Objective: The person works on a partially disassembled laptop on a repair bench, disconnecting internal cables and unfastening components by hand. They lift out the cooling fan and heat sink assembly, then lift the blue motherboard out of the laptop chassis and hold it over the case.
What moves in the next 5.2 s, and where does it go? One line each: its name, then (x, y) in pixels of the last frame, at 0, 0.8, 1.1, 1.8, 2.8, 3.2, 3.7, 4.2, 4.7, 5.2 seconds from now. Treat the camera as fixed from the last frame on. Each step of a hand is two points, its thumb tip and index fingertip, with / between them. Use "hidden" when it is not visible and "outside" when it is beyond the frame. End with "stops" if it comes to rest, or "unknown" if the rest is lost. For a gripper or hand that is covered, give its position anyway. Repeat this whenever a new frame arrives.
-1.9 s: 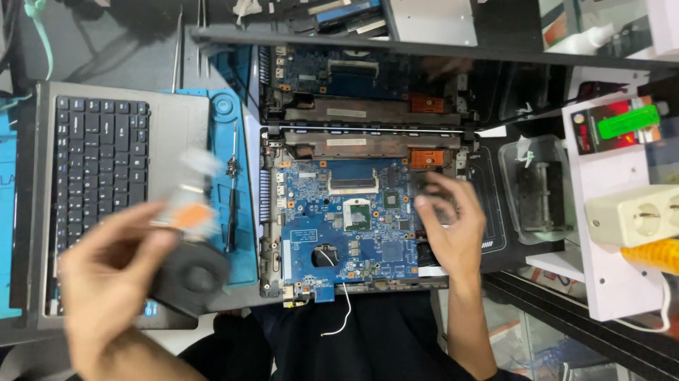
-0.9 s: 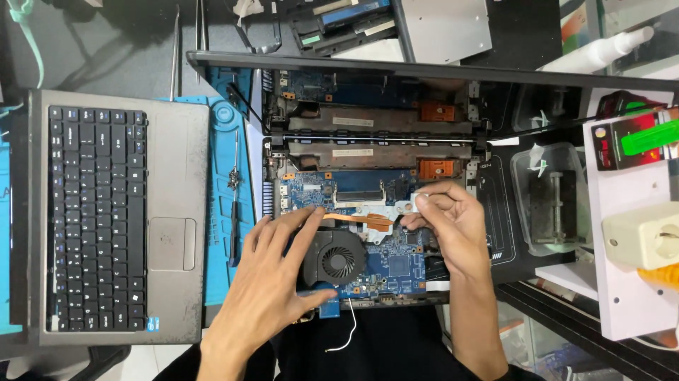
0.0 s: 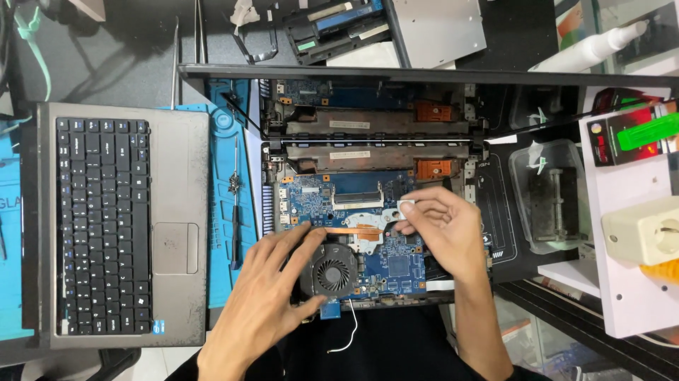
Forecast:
black-handled screwdriver: (236, 208) (236, 208) (236, 208) (236, 208) (332, 232) (350, 229) hidden hidden hidden hidden
left hand: (321, 304)/(320, 228) (320, 299)/(311, 235) (313, 299)/(309, 238) (235, 221)/(221, 218) (316, 257)/(311, 245) (314, 254)/(332, 231) (365, 253)/(356, 250) (376, 259)/(374, 256) (382, 249)/(370, 241) (377, 241)/(369, 234)
right hand: (406, 206)/(404, 198) (393, 225)/(397, 205) (394, 222)/(397, 206) (391, 222)/(394, 204) (386, 224)/(387, 208) (384, 224)/(387, 208) (387, 222)/(392, 207) (389, 223)/(394, 204) (387, 222)/(393, 203) (384, 223)/(390, 196)

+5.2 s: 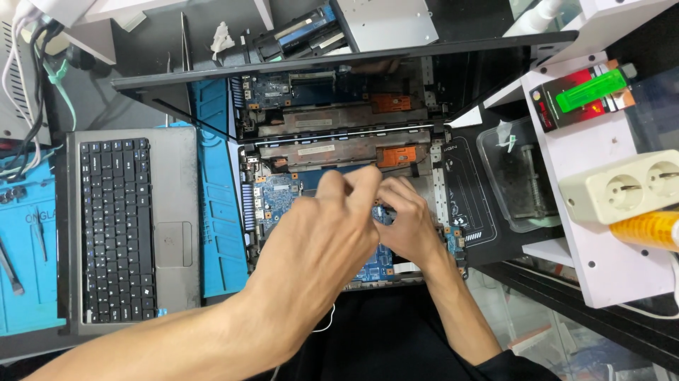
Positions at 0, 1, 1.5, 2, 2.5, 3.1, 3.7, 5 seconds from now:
left hand: (322, 225)/(312, 218) (327, 233)/(328, 225) (321, 221)/(307, 213) (327, 234)/(322, 221) (332, 234)/(319, 224) (321, 239)/(318, 232) (320, 245)/(324, 220) (316, 239)/(314, 232)

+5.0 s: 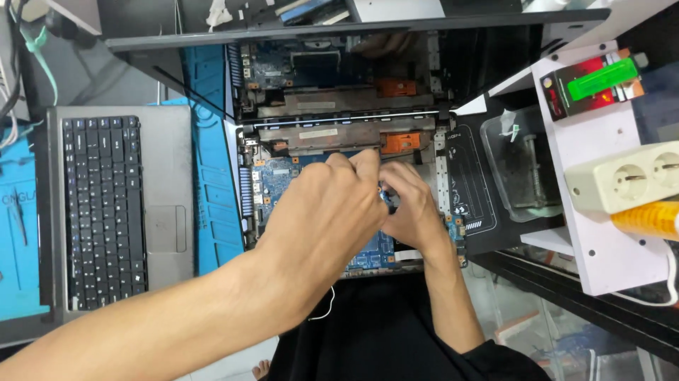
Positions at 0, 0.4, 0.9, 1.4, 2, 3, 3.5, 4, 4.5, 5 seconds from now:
left hand: (321, 215)/(319, 207) (318, 213)/(314, 209) (312, 222)/(312, 205) (305, 217)/(303, 211) (283, 224)/(274, 227) (274, 234)/(277, 223) (290, 215)/(285, 207) (301, 210)/(290, 206) (316, 210)/(290, 208) (302, 214)/(286, 215)

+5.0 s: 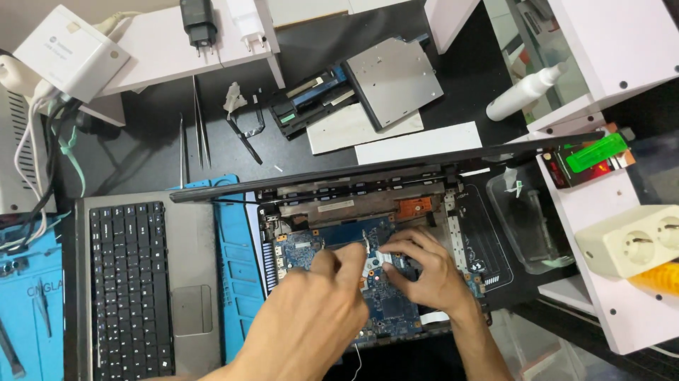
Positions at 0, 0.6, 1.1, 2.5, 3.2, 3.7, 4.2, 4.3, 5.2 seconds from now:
left hand: (327, 302)/(312, 303) (331, 315)/(307, 315) (339, 296)/(308, 295) (320, 317)/(310, 315) (324, 310)/(308, 306) (327, 322)/(311, 319) (333, 320)/(314, 314) (322, 304)/(308, 294) (315, 299)/(299, 292)
right hand: (384, 270)/(382, 251) (388, 272)/(384, 253) (376, 274)/(378, 256) (344, 298)/(345, 265) (354, 295)/(344, 263) (341, 289)/(344, 264) (339, 290)/(342, 265) (343, 293)/(340, 268) (349, 293)/(342, 271)

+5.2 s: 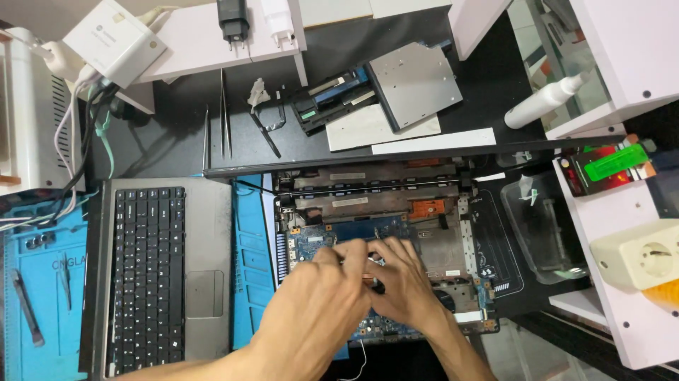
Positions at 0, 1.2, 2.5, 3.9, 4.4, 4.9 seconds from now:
left hand: (327, 288)/(313, 280) (343, 291)/(320, 277) (355, 293)/(355, 250) (360, 299)/(345, 262) (357, 303)/(349, 266) (279, 305)/(296, 279)

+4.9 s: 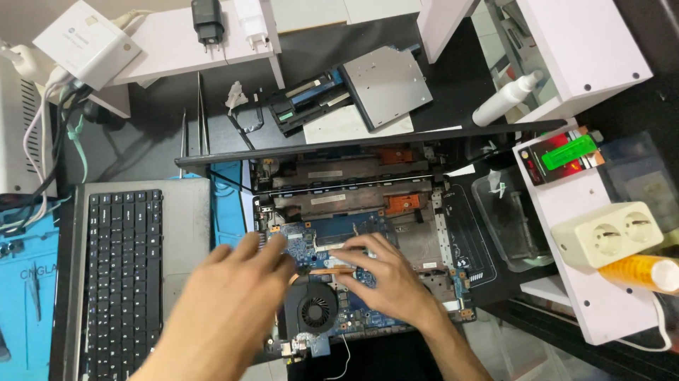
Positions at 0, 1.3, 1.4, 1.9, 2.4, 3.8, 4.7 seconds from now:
black-handled screwdriver: hidden (218, 209) (218, 198) (228, 176) (235, 179) (264, 210) (302, 192)
open laptop chassis with screen and blue motherboard: (351, 225) (355, 188) (353, 178) (349, 157) (349, 158) (350, 168) (350, 168)
left hand: (260, 296)/(277, 271) (220, 219)/(240, 231) (219, 206)/(245, 206) (228, 185)/(247, 198) (233, 186)/(252, 201) (256, 219)/(245, 224) (268, 220)/(279, 199)
right hand: (337, 282)/(335, 258) (438, 189)/(454, 139) (437, 177)/(453, 127) (429, 156)/(446, 108) (431, 151)/(447, 104) (334, 213)/(330, 202) (332, 214)/(328, 202)

